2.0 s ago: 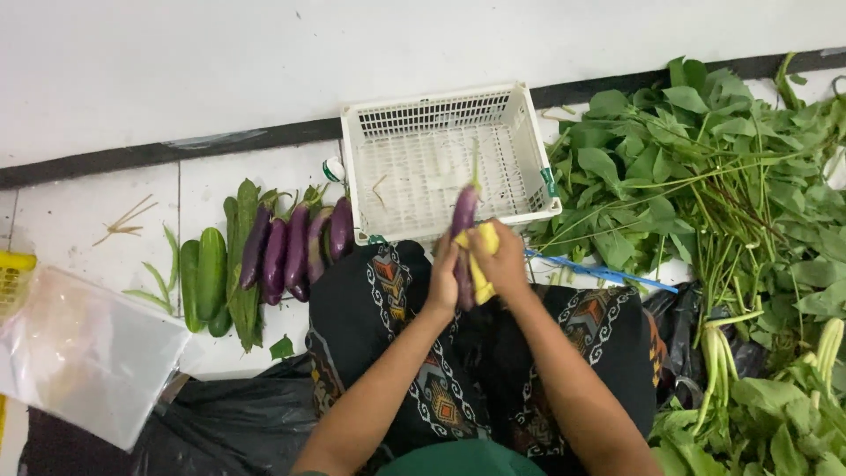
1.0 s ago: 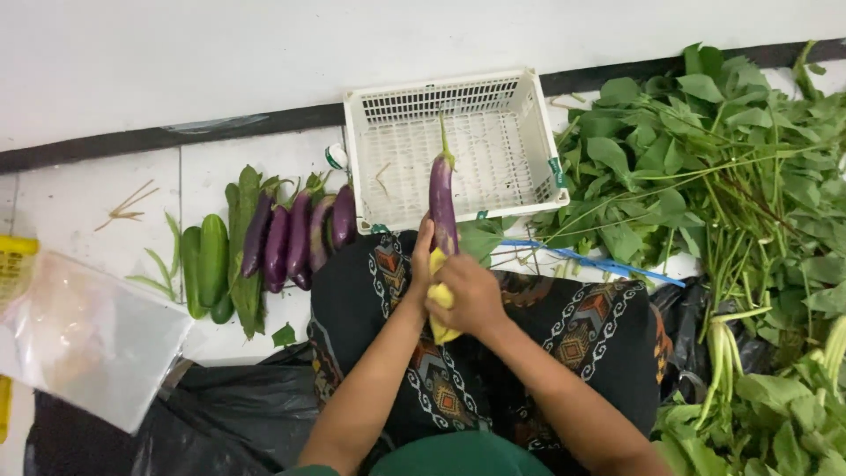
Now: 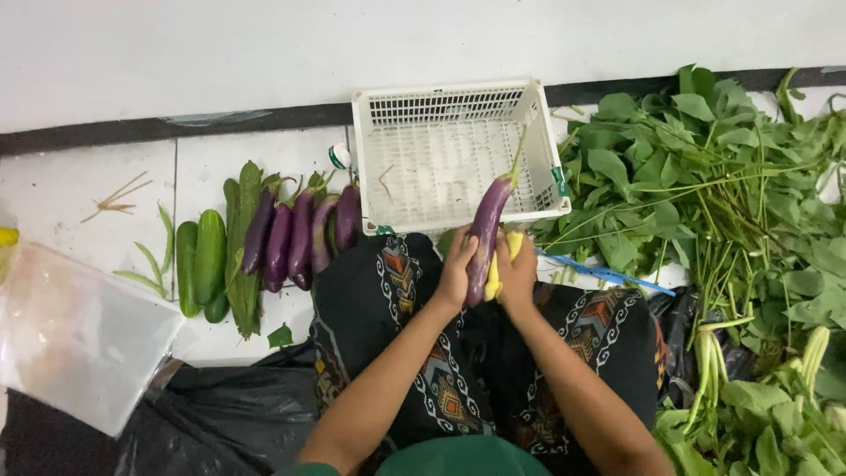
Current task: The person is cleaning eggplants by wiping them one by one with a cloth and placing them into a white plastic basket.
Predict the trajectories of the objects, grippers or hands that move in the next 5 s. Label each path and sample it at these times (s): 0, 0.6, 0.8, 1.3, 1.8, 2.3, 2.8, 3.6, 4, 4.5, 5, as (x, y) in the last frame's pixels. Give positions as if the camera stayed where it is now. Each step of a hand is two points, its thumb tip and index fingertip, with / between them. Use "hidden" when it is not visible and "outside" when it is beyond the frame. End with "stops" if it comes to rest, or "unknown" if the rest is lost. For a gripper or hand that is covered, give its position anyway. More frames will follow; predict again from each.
long purple eggplant: (484, 239) (478, 238) (468, 234) (495, 237) (480, 221) (485, 239) (497, 222) (478, 236) (437, 204) (391, 182) (367, 184)
yellow cloth: (500, 266) (494, 253) (449, 291) (513, 255) (477, 265) (524, 231) (491, 245) (496, 248) (468, 272) (423, 231) (406, 230)
left hand: (479, 235)/(483, 222) (467, 239)/(478, 227) (459, 233)/(466, 220) (468, 232)/(468, 214) (474, 225)/(480, 212) (476, 233)/(476, 215) (482, 243)/(492, 234) (468, 245)/(476, 228) (460, 209)/(445, 205) (402, 184)/(392, 198) (375, 191)/(368, 186)
right hand: (499, 239)/(502, 236) (505, 239)/(508, 228) (431, 308)/(450, 286) (517, 237)/(505, 225) (471, 263)/(478, 252) (528, 226)/(539, 209) (494, 247)/(510, 227) (489, 244)/(497, 249) (462, 246)/(466, 255) (398, 205)/(402, 206) (384, 201)/(394, 213)

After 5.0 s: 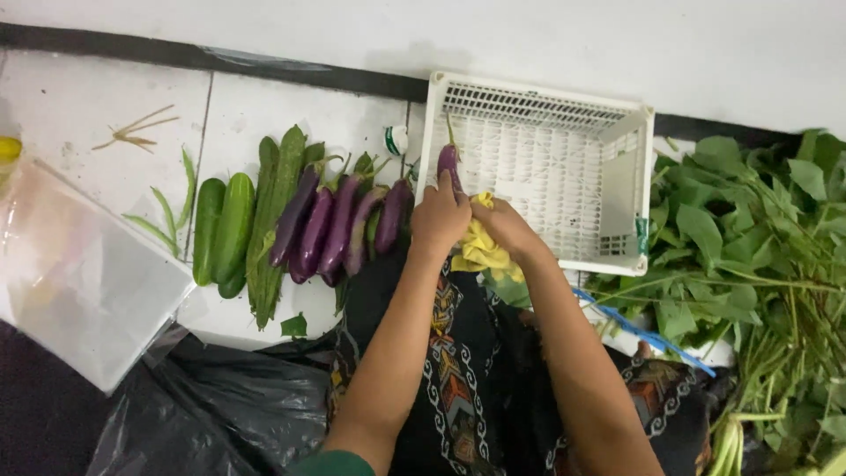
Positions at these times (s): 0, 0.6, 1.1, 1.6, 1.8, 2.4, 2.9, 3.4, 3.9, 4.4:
dark purple eggplant: (293, 216) (293, 216) (293, 216) (293, 216) (293, 216) (293, 216) (293, 216) (312, 188) (331, 233) (472, 332)
yellow cloth: (481, 245) (482, 246) (480, 244) (478, 256) (476, 259) (437, 204) (364, 233) (362, 226) (364, 234) (459, 415)
left hand: (457, 192)/(445, 177) (463, 197)/(445, 182) (464, 194)/(445, 180) (467, 199)/(452, 195) (473, 201)/(452, 192) (402, 148)/(412, 139) (285, 205)/(291, 206) (318, 194)/(300, 196) (305, 230)/(328, 206) (454, 331)/(476, 325)
right hand: (465, 207)/(468, 217) (471, 199)/(464, 210) (471, 197)/(464, 206) (461, 190)/(462, 199) (457, 191)/(461, 201) (462, 165)/(470, 168) (362, 225)/(380, 205) (379, 217)/(388, 214) (375, 223)/(389, 247) (439, 424)/(463, 424)

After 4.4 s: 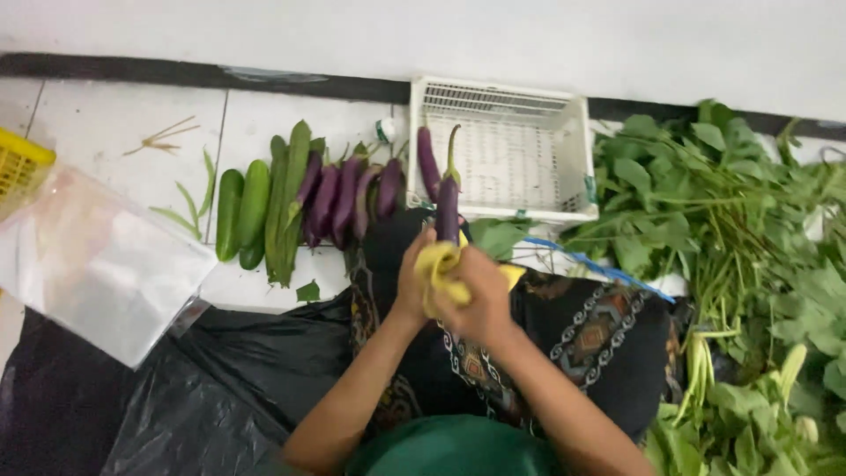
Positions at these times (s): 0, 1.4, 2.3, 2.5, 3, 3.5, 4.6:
dark purple eggplant: (447, 231) (542, 194) (492, 157) (497, 166) (499, 133) (481, 146) (449, 146)
yellow cloth: (442, 274) (582, 179) (484, 203) (514, 160) (500, 164) (478, 188) (478, 168)
left hand: (432, 231)/(449, 224) (537, 160)/(558, 180) (488, 138)/(493, 158) (498, 141)/(503, 161) (503, 116)/(512, 132) (476, 147)/(483, 159) (438, 146)/(454, 148)
right hand: (427, 284)/(446, 280) (585, 164)/(580, 151) (481, 200)/(497, 197) (520, 144)/(530, 145) (504, 149)/(509, 133) (479, 177)/(489, 154) (459, 189)/(466, 199)

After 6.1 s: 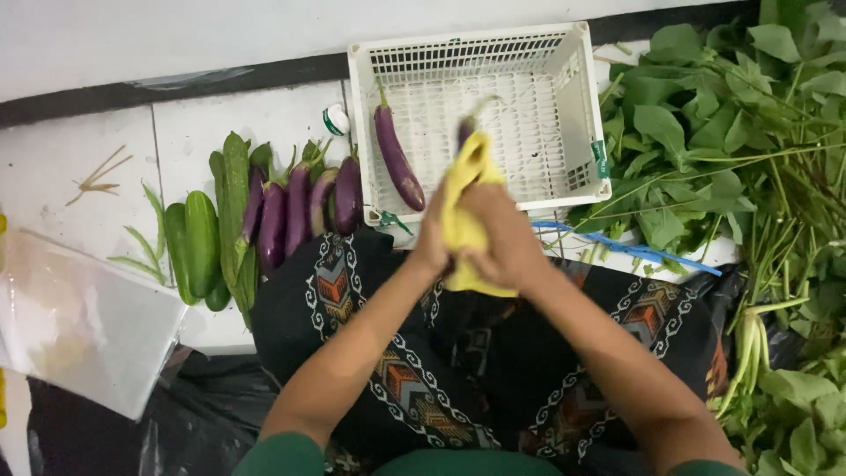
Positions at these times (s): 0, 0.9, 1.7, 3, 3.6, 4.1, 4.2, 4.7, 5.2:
dark purple eggplant: (463, 148) (421, 170) (437, 174) (427, 169) (505, 210) (514, 209) (525, 210) (559, 221) (524, 211)
yellow cloth: (468, 212) (437, 244) (449, 237) (449, 209) (545, 190) (528, 171) (531, 171) (576, 176) (524, 187)
left hand: (443, 168)/(475, 161) (405, 165)/(400, 141) (428, 169)/(447, 153) (413, 163)/(433, 146) (492, 205)/(508, 169) (512, 229)/(519, 191) (524, 230)/(531, 181) (540, 254)/(548, 207) (526, 230)/(531, 208)
right hand: (461, 246)/(463, 194) (407, 310)/(433, 229) (429, 272)/(456, 202) (428, 275)/(427, 230) (587, 199)/(560, 175) (545, 176)/(532, 168) (574, 164)/(555, 163) (639, 136)/(602, 137) (554, 162)/(539, 169)

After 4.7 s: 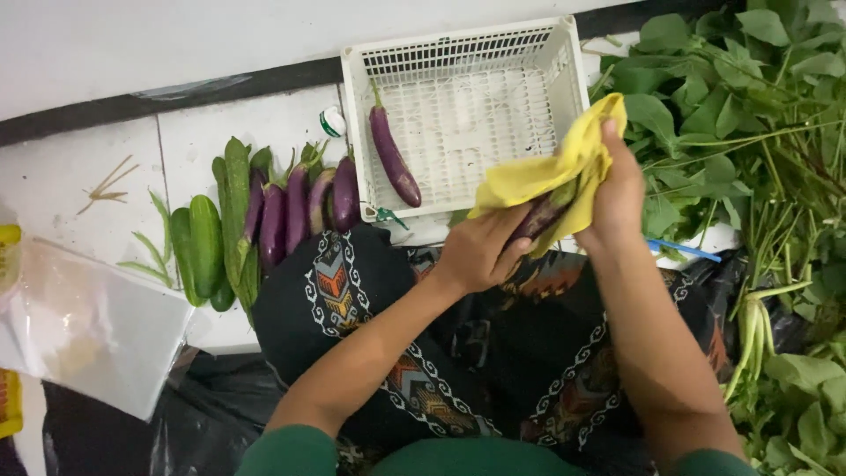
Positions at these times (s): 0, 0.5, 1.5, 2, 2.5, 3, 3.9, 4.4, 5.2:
dark purple eggplant: (545, 212) (510, 203) (512, 208) (467, 181) (429, 159) (413, 161) (397, 163) (420, 169) (402, 136)
yellow cloth: (562, 168) (511, 181) (526, 173) (479, 162) (435, 204) (429, 232) (434, 259) (450, 313) (450, 313)
left hand: (527, 245)/(534, 199) (513, 222)/(518, 201) (515, 221)/(518, 198) (463, 200)/(462, 169) (418, 173)/(441, 166) (405, 165)/(410, 170) (386, 152)/(392, 143) (406, 157)/(416, 155) (387, 138)/(379, 129)
right hand: (619, 125)/(585, 128) (539, 155)/(525, 163) (562, 143)/(552, 143) (500, 207)/(455, 162) (429, 239)/(434, 175) (435, 242)/(428, 194) (421, 250)/(427, 248) (450, 191)/(447, 178) (414, 147)/(424, 149)

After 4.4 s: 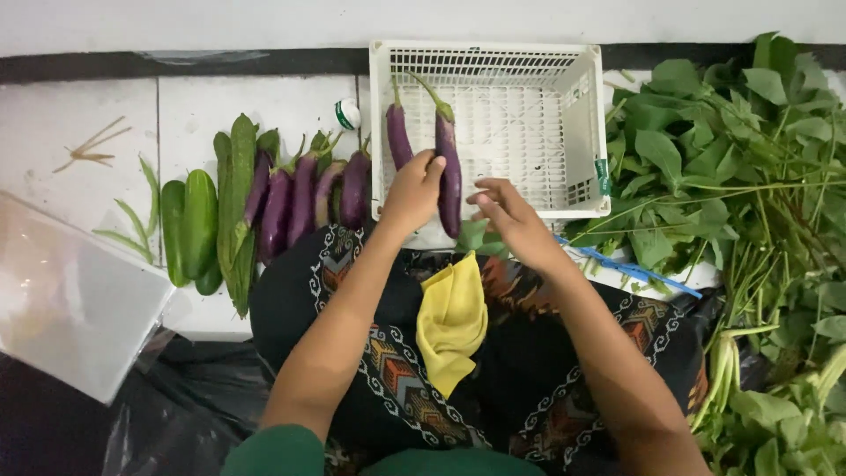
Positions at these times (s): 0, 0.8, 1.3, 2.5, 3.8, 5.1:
dark purple eggplant: (448, 172) (420, 132) (422, 137) (425, 141) (422, 136) (403, 132)
left hand: (438, 159)/(444, 157) (415, 136)/(408, 126) (426, 171)/(421, 143) (422, 186)/(408, 161) (425, 188)/(414, 179) (433, 164)/(425, 146)
right hand: (481, 198)/(475, 184) (432, 148)/(440, 151) (424, 151)/(433, 153) (426, 143)/(440, 142) (419, 157)/(433, 139) (428, 130)/(430, 124)

